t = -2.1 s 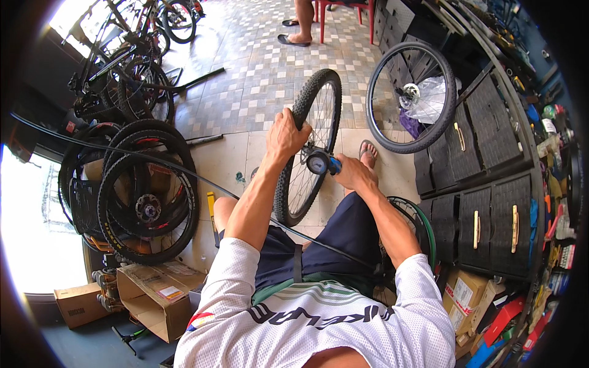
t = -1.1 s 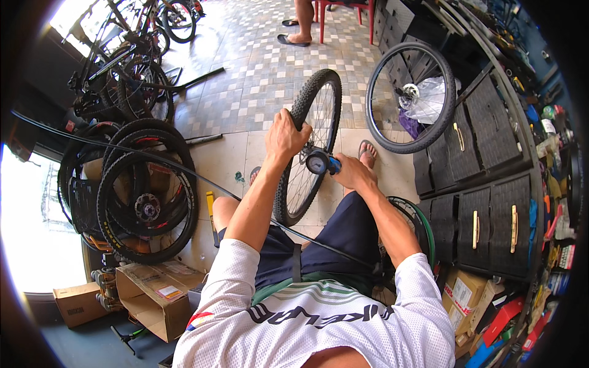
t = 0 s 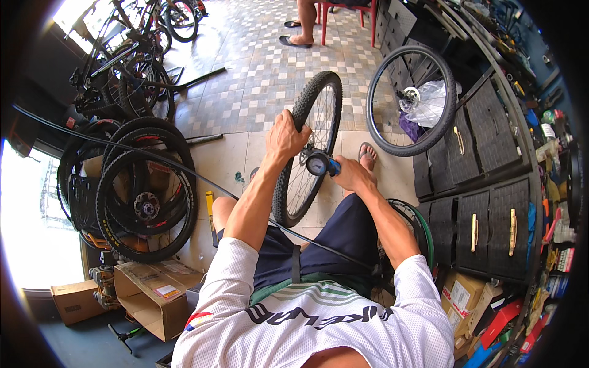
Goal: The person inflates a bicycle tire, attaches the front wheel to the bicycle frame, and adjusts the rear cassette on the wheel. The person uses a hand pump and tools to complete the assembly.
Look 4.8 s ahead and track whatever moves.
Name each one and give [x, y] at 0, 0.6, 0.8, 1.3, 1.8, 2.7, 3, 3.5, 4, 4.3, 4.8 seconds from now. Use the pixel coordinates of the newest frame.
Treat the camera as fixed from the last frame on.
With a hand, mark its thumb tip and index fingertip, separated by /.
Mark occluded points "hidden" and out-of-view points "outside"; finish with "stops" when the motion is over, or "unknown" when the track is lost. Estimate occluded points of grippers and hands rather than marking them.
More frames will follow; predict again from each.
bicycle wheel with knobby black tire: [308, 148] [310, 148] [309, 148] [309, 148] [310, 148] [309, 148] [308, 149] [313, 145] [318, 157] [309, 181] [305, 155]
blue tire inflator with gauge and hose: [323, 165] [325, 164] [324, 165] [324, 164] [324, 164] [324, 165] [323, 165] [350, 157] [353, 87] [331, 84] [246, 92]
left hand: [305, 127]/[289, 121] [306, 127]/[290, 122] [305, 127]/[289, 122] [307, 127]/[290, 122] [306, 126]/[290, 122] [306, 127]/[291, 122] [304, 127]/[289, 123] [309, 121]/[292, 118] [328, 121]/[316, 123] [319, 130]/[315, 123] [258, 137]/[249, 127]
right hand: [332, 173]/[337, 166] [332, 173]/[338, 165] [332, 173]/[337, 165] [333, 173]/[338, 166] [334, 174]/[337, 164] [334, 174]/[338, 165] [333, 174]/[336, 165] [358, 167]/[363, 156] [345, 89]/[325, 97] [317, 87]/[307, 96] [297, 133]/[303, 118]

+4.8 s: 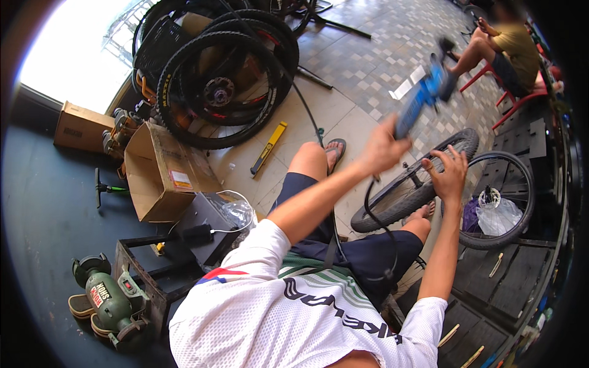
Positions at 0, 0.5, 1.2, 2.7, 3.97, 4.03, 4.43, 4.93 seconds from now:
bicycle wheel with knobby black tire: [414, 179] [415, 179] [409, 177] [426, 170] [409, 178] stops
blue tire inflator with gauge and hose: [425, 94] [335, 101] [240, 122] [282, 135] stops
right hand: [425, 160]/[436, 152] [444, 143]/[449, 141] [439, 147]/[443, 146] [443, 173]/[446, 174] [383, 170]/[374, 169] stops

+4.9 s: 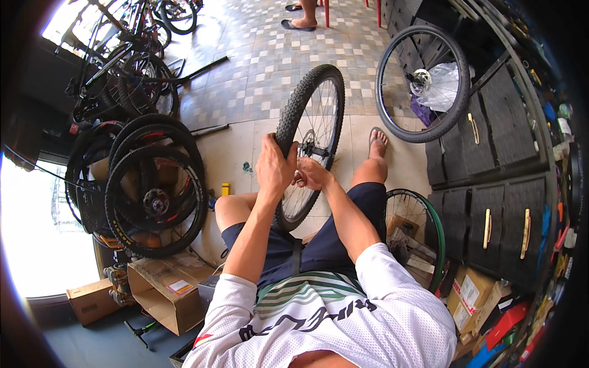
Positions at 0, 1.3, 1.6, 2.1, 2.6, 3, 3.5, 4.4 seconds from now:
bicycle wheel with knobby black tire: [310, 147] [315, 150] [312, 145] [313, 146] [331, 142] [334, 138] [338, 140] [331, 135]
small black valve cap: hidden hidden hidden hidden hidden [566, 198] [557, 192] [562, 175]
left hand: [295, 144]/[275, 135] [302, 146]/[281, 136] [300, 140]/[279, 130] [299, 143]/[278, 133] [318, 112]/[298, 99] [325, 96]/[307, 81] [328, 98]/[313, 82] [315, 97]/[298, 82]
right hand: [291, 161]/[284, 167] [295, 167]/[290, 170] [293, 161]/[290, 165] [288, 166]/[284, 167] [410, 124]/[411, 122] [568, 202]/[569, 200] [553, 207]/[554, 198] [563, 182]/[562, 176]

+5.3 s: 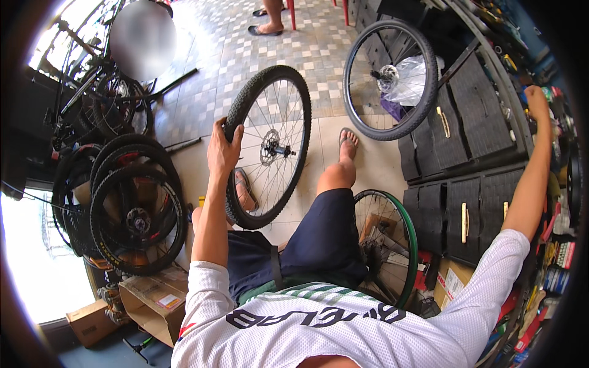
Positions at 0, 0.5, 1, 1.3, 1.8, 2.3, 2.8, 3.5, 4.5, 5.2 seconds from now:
bicycle wheel with knobby black tire: [271, 147] [262, 153] [255, 158] [255, 160] [258, 158] stops
small black valve cap: [420, 133] [321, 129] [276, 168] [278, 171] [258, 172] [241, 179] [237, 186] [234, 185] hidden hidden
left hand: [240, 126]/[223, 118] [220, 138]/[219, 136] [217, 150]/[214, 145] [219, 148]/[215, 143] [225, 147]/[220, 142] [229, 151]/[223, 145] [226, 155]/[219, 149] [223, 156]/[216, 149] [240, 155]/[223, 155] [251, 152]/[240, 139]
right hand: [525, 84]/[526, 86] [324, 126]/[322, 115] [277, 174]/[280, 129] [278, 176]/[282, 131] [260, 175]/[259, 173] [243, 175]/[242, 178] [242, 178]/[238, 183] [238, 177]/[235, 184] [295, 145]/[296, 143] [272, 143]/[267, 118]

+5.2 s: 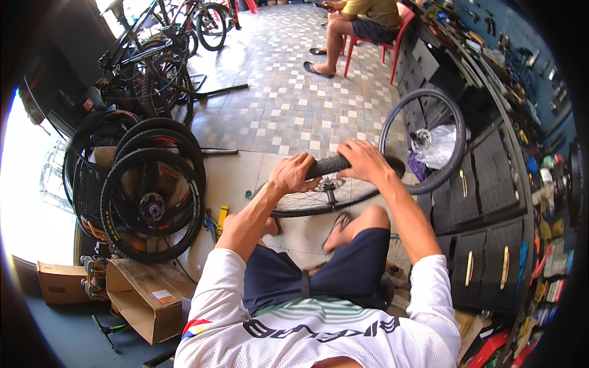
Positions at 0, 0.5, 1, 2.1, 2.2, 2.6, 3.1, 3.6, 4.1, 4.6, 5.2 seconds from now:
bicycle wheel with knobby black tire: [327, 184] [325, 150] [306, 82] [317, 72] [315, 66] [305, 32] [280, 8] [268, 9] [261, 8] [247, 11] [245, 11]
black, white and red bicycle frame with fork: [138, 53] [138, 53] [138, 53] [138, 53] [138, 53] [138, 53] [138, 53] [138, 53] [192, 30] [191, 31] [190, 35]
left hand: [318, 178]/[311, 163] [318, 139]/[310, 114] [230, 203]/[226, 203] [238, 97]/[236, 104] [239, 95]/[237, 101] [239, 70]/[237, 78] [237, 57]/[236, 63] [242, 34]/[241, 38] outside/[223, 2] outside/[227, 0] outside
right hand: [340, 175]/[342, 152] [342, 145]/[341, 129] [321, 77]/[330, 65] [328, 76]/[344, 68] [332, 64]/[345, 61] [315, 29]/[321, 27] [289, 3]/[290, 1] [274, 6]/[269, 4] [265, 4]/[258, 5] [253, 5]/[244, 9] [246, 7]/[237, 14]

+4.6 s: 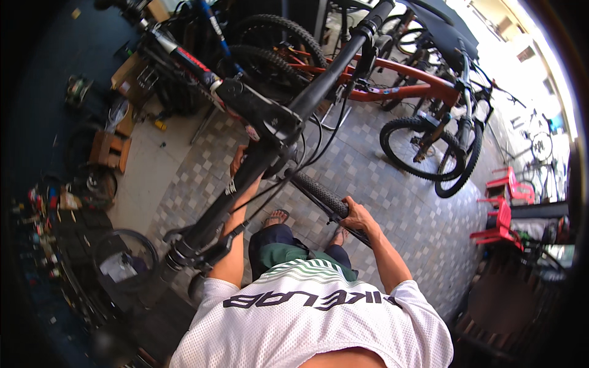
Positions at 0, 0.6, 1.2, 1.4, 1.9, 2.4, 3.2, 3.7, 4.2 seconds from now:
bicycle wheel with knobby black tire: [324, 202] [318, 198] [300, 180] [294, 175] [295, 174] [294, 174] [293, 179] stops
black, white and red bicycle frame with fork: [221, 92] [213, 92] [205, 117] [203, 121] [215, 118] [223, 120] [195, 127] [182, 126] [182, 130]
left hand: [265, 162]/[255, 152] [255, 157]/[247, 150] [253, 166]/[251, 161] [251, 168]/[250, 164] [252, 167]/[251, 163] [252, 166]/[251, 161] [247, 167]/[247, 165] stops
right hand: [341, 222]/[343, 200] [326, 202]/[321, 182] [309, 188]/[303, 165] [303, 188]/[296, 164] [303, 188]/[297, 164] [297, 187]/[295, 162] [295, 194]/[293, 168] stops

